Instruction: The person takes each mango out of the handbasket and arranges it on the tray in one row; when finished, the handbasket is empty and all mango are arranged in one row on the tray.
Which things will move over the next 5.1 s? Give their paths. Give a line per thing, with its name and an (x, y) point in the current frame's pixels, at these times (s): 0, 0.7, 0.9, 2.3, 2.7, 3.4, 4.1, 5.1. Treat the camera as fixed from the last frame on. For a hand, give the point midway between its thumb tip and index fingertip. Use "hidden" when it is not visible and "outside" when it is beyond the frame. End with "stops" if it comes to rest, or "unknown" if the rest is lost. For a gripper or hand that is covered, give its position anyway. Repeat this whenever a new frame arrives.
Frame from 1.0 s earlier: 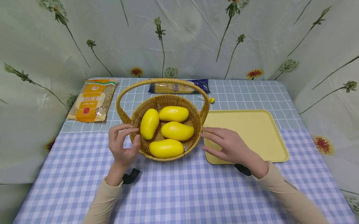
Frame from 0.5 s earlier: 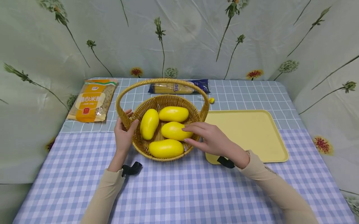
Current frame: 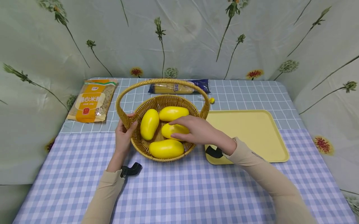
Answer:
yellow mango: (177, 131) (177, 132) (177, 132) (176, 133) (173, 130) (180, 130) (210, 130) (215, 136)
right hand: (169, 131) (166, 129) (167, 129) (166, 131) (166, 126) (177, 125) (212, 125) (216, 128)

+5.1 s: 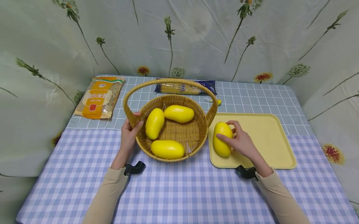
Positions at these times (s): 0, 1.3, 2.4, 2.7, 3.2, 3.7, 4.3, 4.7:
right hand: (222, 130) (224, 127) (224, 125) (214, 129) (188, 129) (163, 127) (160, 139) (160, 144)

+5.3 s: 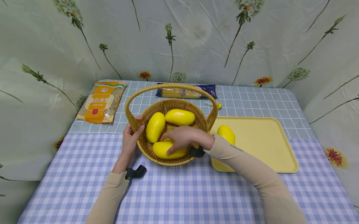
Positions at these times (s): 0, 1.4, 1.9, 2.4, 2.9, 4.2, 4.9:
yellow mango: (169, 150) (172, 146) (172, 143) (175, 141) (180, 137) (228, 128) (246, 129)
right hand: (162, 148) (165, 146) (165, 143) (168, 141) (175, 136) (230, 126) (247, 124)

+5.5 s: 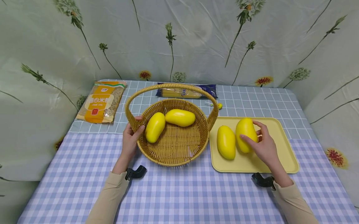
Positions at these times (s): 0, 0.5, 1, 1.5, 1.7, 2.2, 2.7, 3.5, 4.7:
yellow mango: (246, 136) (245, 139) (244, 143) (245, 144) stops
right hand: (248, 129) (247, 132) (247, 135) (249, 137) (251, 137) (246, 133) (218, 131) (170, 123) (169, 116)

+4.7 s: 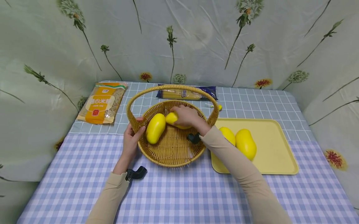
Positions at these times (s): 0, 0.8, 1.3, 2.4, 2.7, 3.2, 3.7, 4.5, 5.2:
yellow mango: (180, 121) (182, 126) (184, 129) (181, 127) (187, 131) (208, 135) (247, 132) (266, 136) (264, 143)
right hand: (169, 117) (172, 122) (173, 124) (174, 121) (181, 126) (207, 132) (251, 126) (268, 128) (263, 134)

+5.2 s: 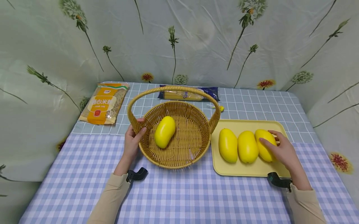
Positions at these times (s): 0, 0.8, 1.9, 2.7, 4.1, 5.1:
right hand: (266, 136) (271, 136) (210, 140) (169, 127) (155, 125) (161, 130)

